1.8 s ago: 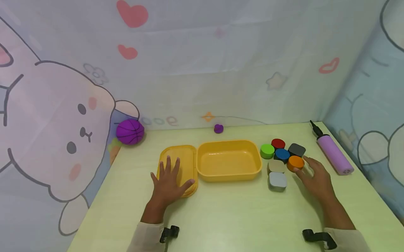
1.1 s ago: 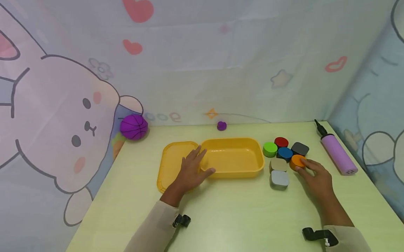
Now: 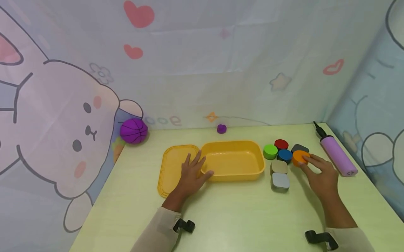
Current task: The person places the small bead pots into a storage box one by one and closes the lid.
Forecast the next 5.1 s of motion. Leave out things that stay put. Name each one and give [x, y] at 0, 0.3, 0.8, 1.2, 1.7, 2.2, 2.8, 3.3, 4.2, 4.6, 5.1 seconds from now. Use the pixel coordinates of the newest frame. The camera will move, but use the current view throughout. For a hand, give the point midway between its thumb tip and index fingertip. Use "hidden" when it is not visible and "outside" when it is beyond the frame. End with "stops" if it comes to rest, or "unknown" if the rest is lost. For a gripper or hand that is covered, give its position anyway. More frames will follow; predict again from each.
orange round bead pot: [300, 158] [294, 152] [275, 147] [254, 145] [234, 144] [222, 149] [217, 156] [211, 157] stops
right hand: [295, 157] [289, 152] [271, 148] [252, 145] [233, 144] [221, 148] [216, 153] [212, 154] [216, 151] [225, 149] [240, 149]

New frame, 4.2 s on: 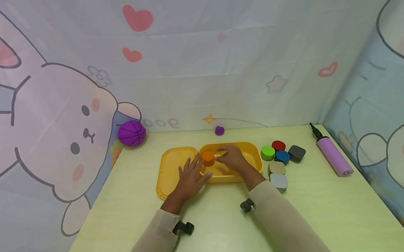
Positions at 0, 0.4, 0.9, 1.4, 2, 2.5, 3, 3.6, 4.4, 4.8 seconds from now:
right hand: [214, 153] [223, 151] [239, 150] [258, 148] [275, 148] [281, 151] [282, 153] [278, 155] stops

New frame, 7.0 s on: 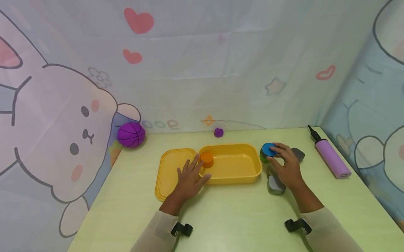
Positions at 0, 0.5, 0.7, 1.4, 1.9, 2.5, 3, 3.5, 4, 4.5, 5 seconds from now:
blue round bead pot: [269, 150] [256, 150] [250, 151] [231, 155] [220, 163] [215, 169] [210, 169] stops
right hand: [263, 151] [252, 151] [247, 151] [229, 155] [217, 161] [213, 167] [210, 167] [209, 166] [215, 163] [226, 159] [241, 157]

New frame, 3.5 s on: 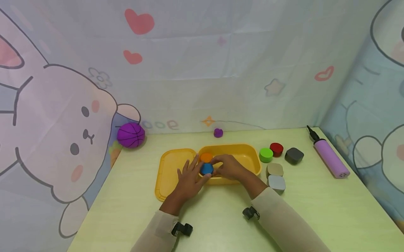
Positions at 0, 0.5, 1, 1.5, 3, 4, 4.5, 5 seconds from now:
right hand: [209, 166] [215, 163] [225, 159] [241, 157] [263, 151] [260, 150] stops

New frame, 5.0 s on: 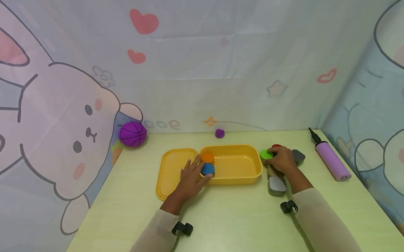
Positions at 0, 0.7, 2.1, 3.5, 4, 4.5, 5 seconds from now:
green round bead pot: [266, 155] [266, 152] [246, 150] [224, 153] [222, 157] stops
right hand: [260, 154] [260, 151] [243, 149] [222, 153] [220, 156] stops

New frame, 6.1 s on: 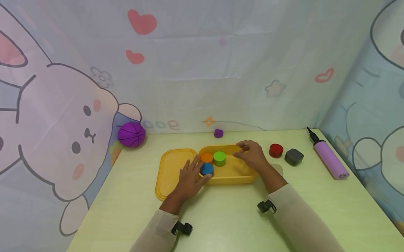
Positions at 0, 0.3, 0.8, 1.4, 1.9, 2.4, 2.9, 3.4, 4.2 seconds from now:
red round bead pot: [276, 150] [276, 150] [276, 150] [276, 150] [276, 150] [275, 150] [276, 149] [271, 145] [250, 150]
right hand: [232, 148] [241, 146] [253, 142] [265, 142] [269, 145] [269, 147] [269, 146] [266, 142] [246, 148]

